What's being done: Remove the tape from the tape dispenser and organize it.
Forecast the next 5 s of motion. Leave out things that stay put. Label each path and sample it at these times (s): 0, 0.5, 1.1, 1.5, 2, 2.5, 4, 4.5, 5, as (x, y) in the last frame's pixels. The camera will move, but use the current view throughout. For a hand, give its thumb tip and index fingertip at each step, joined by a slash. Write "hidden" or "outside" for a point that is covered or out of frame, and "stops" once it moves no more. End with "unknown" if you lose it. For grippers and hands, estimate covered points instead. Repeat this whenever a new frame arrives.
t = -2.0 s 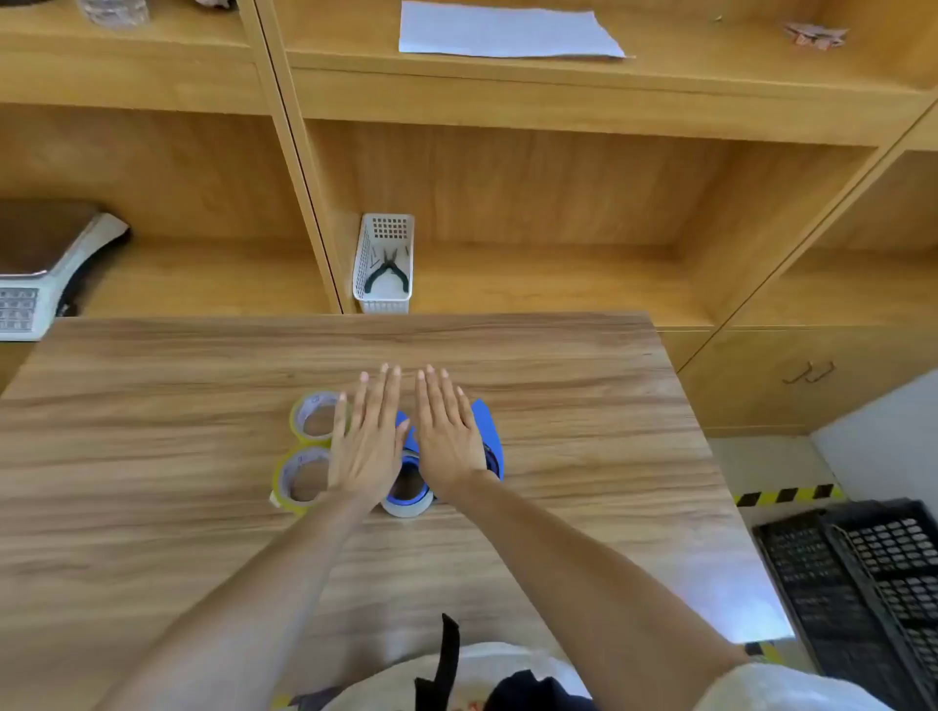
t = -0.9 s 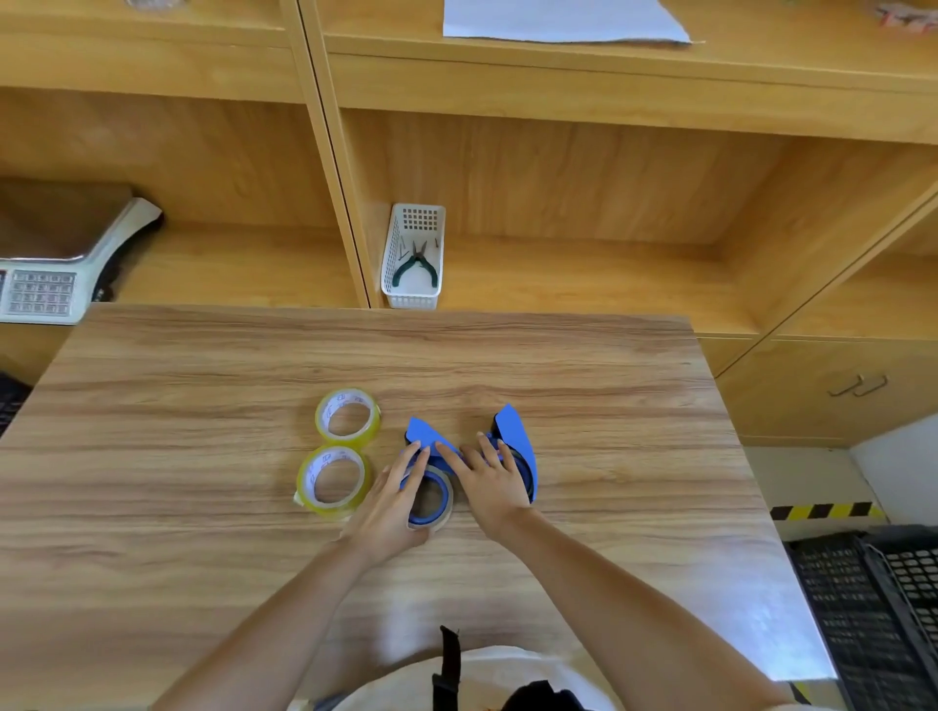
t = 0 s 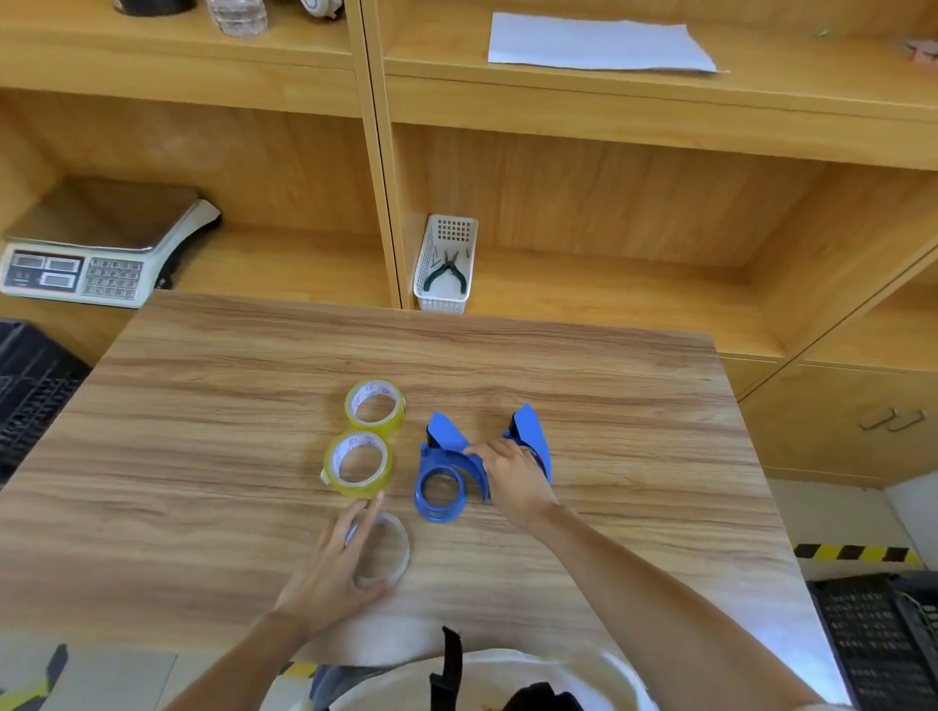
yellow tape roll: (375, 408) (375, 408) (375, 408) (375, 408) (375, 408) (375, 408) (375, 408) (383, 403) (399, 394)
thin brownish tape roll: hidden (518, 482) (518, 482) (524, 479) (534, 475) (514, 465) (373, 556) stops
left hand: (392, 580)/(378, 489) (430, 528)/(432, 467) (528, 502)/(525, 431) (535, 497)/(534, 424) (547, 493)/(550, 420) (529, 489)/(520, 411) (360, 477)/(360, 445) (395, 429)/(383, 371) (405, 416)/(396, 362)
right hand: (498, 473)/(468, 445) (542, 466)/(506, 408) (543, 477)/(547, 428) (562, 474)/(558, 435) (584, 478)/(564, 435) (559, 471)/(548, 441) (438, 479)/(423, 451) (480, 471)/(463, 430) (479, 487)/(464, 445)

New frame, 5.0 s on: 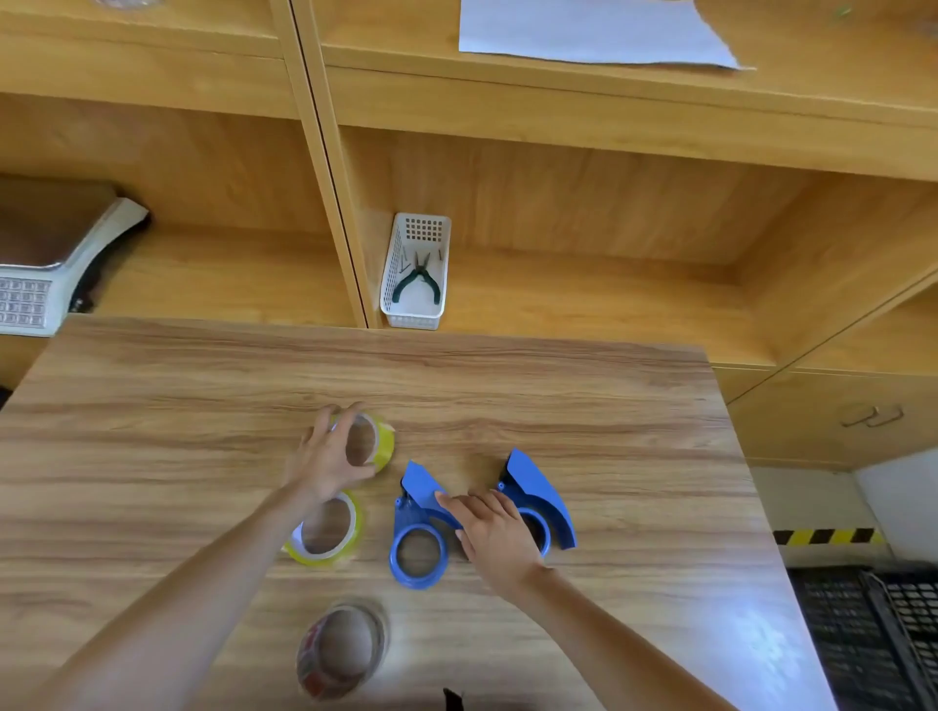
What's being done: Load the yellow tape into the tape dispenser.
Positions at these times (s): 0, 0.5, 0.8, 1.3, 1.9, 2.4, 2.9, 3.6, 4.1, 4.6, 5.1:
yellow tape roll: (366, 443) (398, 458) (404, 504) (408, 531) (411, 563) (425, 556) stops
yellow tape roll: (324, 529) (324, 529) (324, 529) (324, 529) (324, 529) (324, 529) (329, 527) (384, 504) (436, 513) (453, 533) (534, 551)
left hand: (375, 470)/(362, 404) (396, 465)/(377, 434) (397, 515)/(394, 469) (365, 488)/(382, 491) (415, 597)/(406, 496) (414, 599)/(424, 505) (364, 564)/(338, 479) (400, 547)/(381, 446) (408, 545)/(411, 472) (427, 527)/(429, 483) (538, 581)/(533, 473)
right hand: (462, 549)/(443, 501) (409, 485)/(412, 457) (417, 536)/(418, 508) (417, 565)/(423, 543) (422, 605)/(403, 587) (453, 564)/(446, 516) (442, 559)/(435, 518) (396, 477)/(409, 432) (466, 483)/(461, 469) (477, 499)/(467, 501) (555, 509)/(551, 496)

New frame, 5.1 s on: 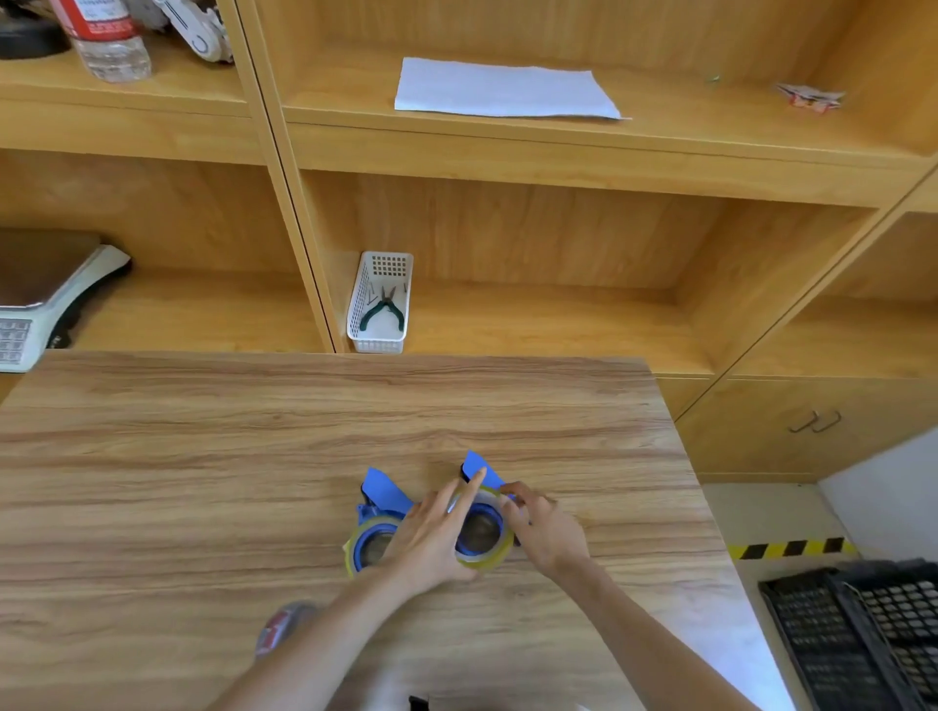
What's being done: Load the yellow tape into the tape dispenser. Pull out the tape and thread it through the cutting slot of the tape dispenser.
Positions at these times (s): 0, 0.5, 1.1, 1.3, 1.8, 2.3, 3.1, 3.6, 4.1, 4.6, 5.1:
blue tape dispenser: (378, 513) (378, 513) (378, 513) (378, 513) (378, 513) (377, 525) (378, 467) (371, 485) (371, 489) (385, 491) (391, 508)
blue tape dispenser: (481, 503) (486, 500) (485, 500) (487, 500) (469, 506) (457, 532) stops
yellow tape roll: (374, 550) (374, 550) (374, 550) (374, 550) (374, 550) (377, 557) (367, 495) (367, 522) (370, 526) (386, 528) (390, 541)
yellow tape roll: (479, 532) (485, 530) (480, 531) (482, 530) (466, 534) (460, 547) stops
left hand: (488, 566)/(479, 464) (476, 565)/(483, 480) (477, 573)/(481, 472) (475, 573)/(480, 474) (450, 519)/(442, 480) (294, 533)/(306, 543) (376, 481)/(390, 478) (379, 491)/(391, 519) (380, 498)/(389, 526) (405, 512)/(404, 542) (415, 539)/(415, 532)
right hand: (502, 497)/(501, 489) (504, 514)/(504, 482) (516, 536)/(513, 493) (517, 536)/(511, 491) (488, 523)/(493, 480) (394, 535)/(388, 466) (395, 479)/(403, 430) (382, 478)/(378, 474) (387, 477)/(389, 480) (409, 475)/(407, 482) (422, 464)/(414, 474)

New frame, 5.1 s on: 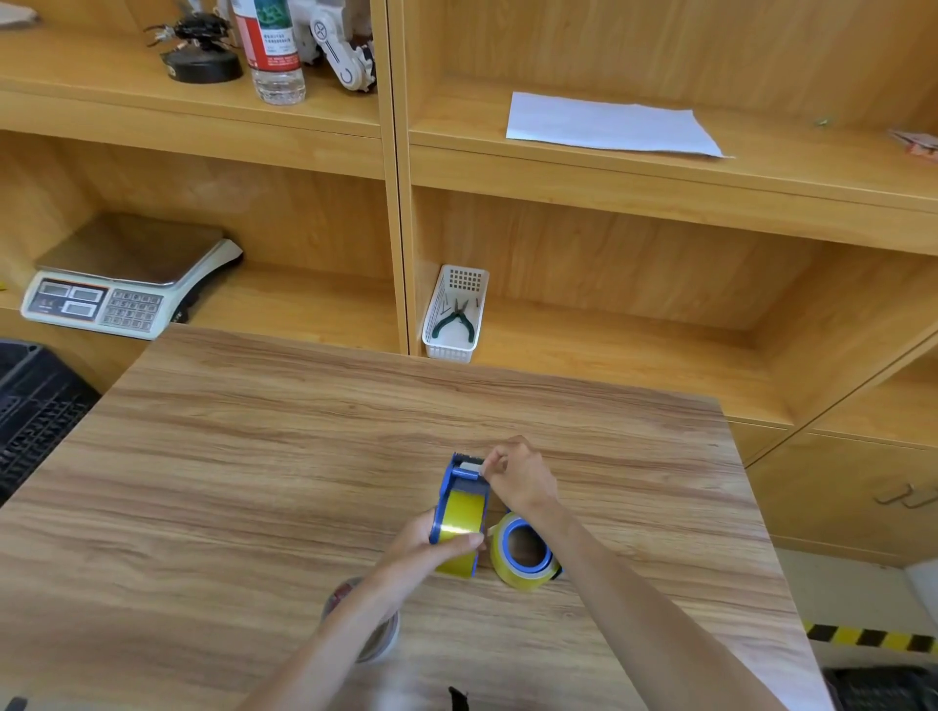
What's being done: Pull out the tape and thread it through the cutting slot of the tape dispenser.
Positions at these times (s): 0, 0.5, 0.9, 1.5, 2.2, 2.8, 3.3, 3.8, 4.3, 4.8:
blue tape dispenser: (463, 501) (462, 500) (460, 505) (473, 508) (477, 511) (468, 519) (479, 524) (483, 509) (484, 498) (478, 490)
yellow tape roll: (460, 532) (459, 532) (443, 532) (468, 541) (467, 548) (456, 556) (464, 562) (468, 547) (456, 527) (449, 515)
left hand: (484, 534)/(481, 529) (475, 534)/(483, 527) (460, 497)/(465, 532) (486, 539)/(493, 538) (480, 559)/(491, 535) (470, 575)/(479, 543) (474, 583)/(486, 554) (480, 573)/(492, 540) (451, 538)/(484, 527) (424, 509)/(463, 511)
right hand: (491, 467)/(482, 475) (492, 466)/(484, 477) (483, 457)/(481, 461) (502, 454)/(493, 457) (512, 445)/(502, 447) (503, 435)/(500, 453) (485, 455)/(483, 452) (492, 439)/(492, 441) (498, 459)/(489, 471) (490, 449)/(463, 453)

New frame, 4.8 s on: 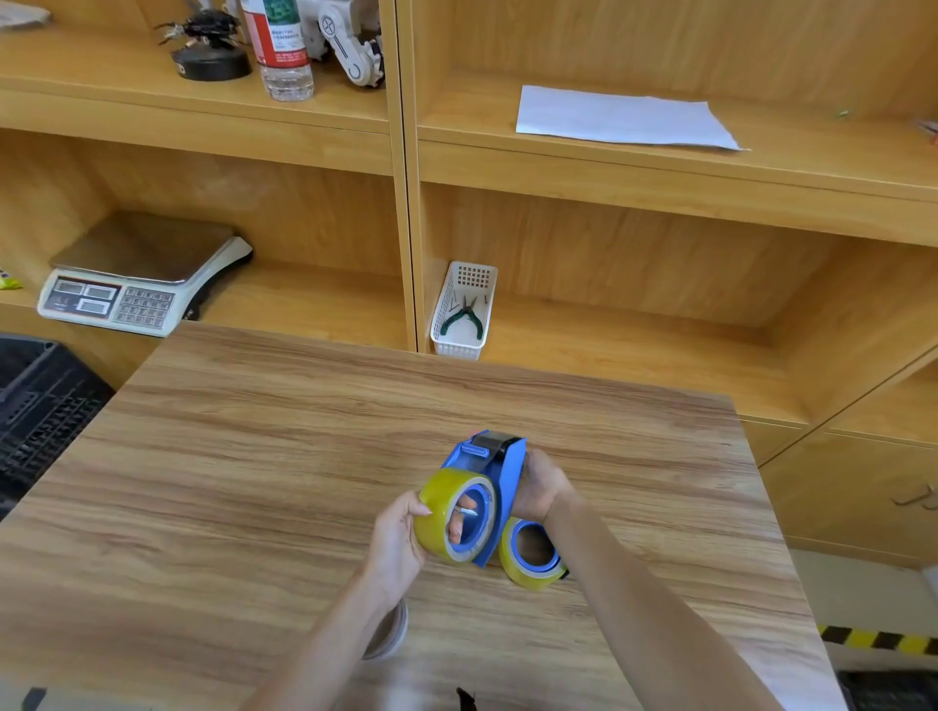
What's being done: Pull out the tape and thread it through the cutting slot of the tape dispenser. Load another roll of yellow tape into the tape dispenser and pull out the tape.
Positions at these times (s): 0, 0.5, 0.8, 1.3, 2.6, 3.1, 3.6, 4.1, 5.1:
blue tape dispenser: (487, 490) (484, 474) (481, 474) (478, 476) (443, 495) (466, 501) (455, 534) stops
blue tape dispenser: (536, 541) (536, 541) (536, 541) (536, 541) (536, 541) (546, 521) (551, 520) (545, 486) (513, 424)
yellow tape roll: (457, 515) (452, 476) (453, 478) (451, 478) (432, 493) (443, 519) (455, 551) stops
yellow tape roll: (532, 551) (532, 551) (532, 551) (532, 551) (532, 551) (531, 552) (534, 549) (517, 508) (482, 444)
left hand: (432, 508)/(472, 510) (430, 477)/(451, 478) (439, 457)/(451, 460) (448, 477)/(439, 461) (421, 507)/(407, 490) (459, 518)/(477, 478) (481, 534)/(492, 496) (535, 510)/(504, 458) (491, 463)/(482, 379)
right hand: (499, 447)/(472, 452) (500, 448)/(484, 447) (503, 443)/(491, 452) (505, 448)/(494, 451) (456, 494)/(473, 458) (527, 533)/(519, 482) (571, 551)/(535, 486) (551, 513)/(526, 441) (488, 417)/(488, 396)

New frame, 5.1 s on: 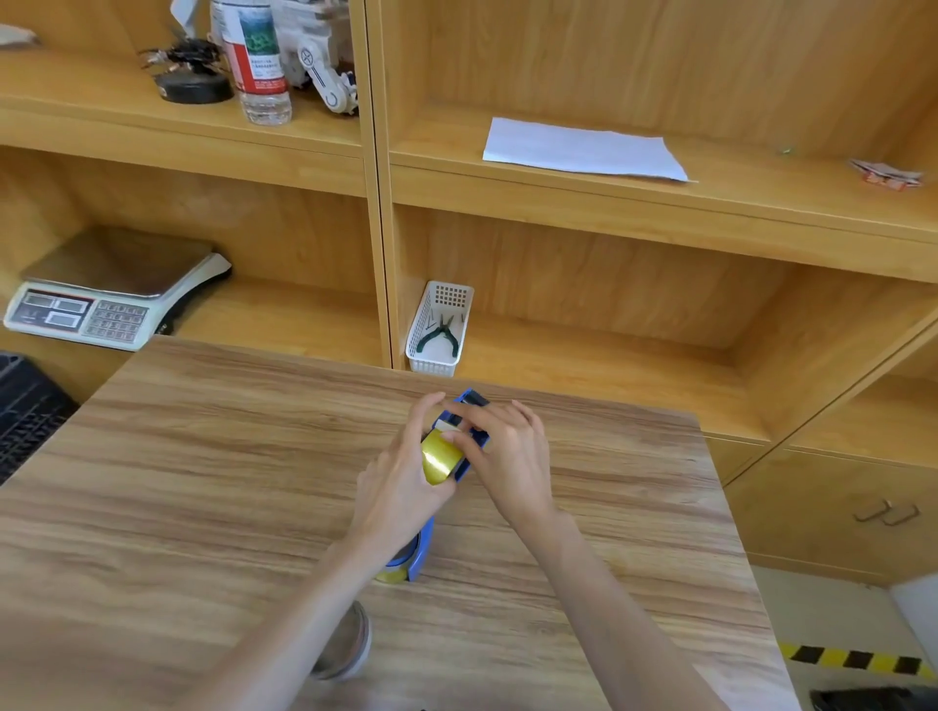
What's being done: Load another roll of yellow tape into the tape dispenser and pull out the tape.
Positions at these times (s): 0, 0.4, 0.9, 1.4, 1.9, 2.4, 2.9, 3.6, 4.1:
blue tape dispenser: (459, 430) (458, 429) (482, 432) (491, 446) (468, 442) (459, 439) (451, 442) (467, 444) (487, 448)
yellow tape roll: (441, 454) (443, 453) (465, 458) (472, 473) (456, 474) (449, 473) (441, 479) (454, 478) (473, 484)
left hand: (451, 474)/(442, 391) (486, 477)/(442, 410) (461, 433)/(439, 382) (483, 474)/(453, 386) (467, 438)/(446, 379) (460, 431)/(446, 382) (453, 418)/(451, 404) (465, 431)/(455, 382) (480, 468)/(464, 384)
right hand: (449, 428)/(449, 408) (454, 421)/(463, 427) (474, 407)/(487, 419) (490, 406)/(499, 423) (479, 415)/(489, 429) (480, 413)/(488, 425) (480, 421)/(484, 431) (493, 407)/(498, 420) (517, 392)/(521, 404)

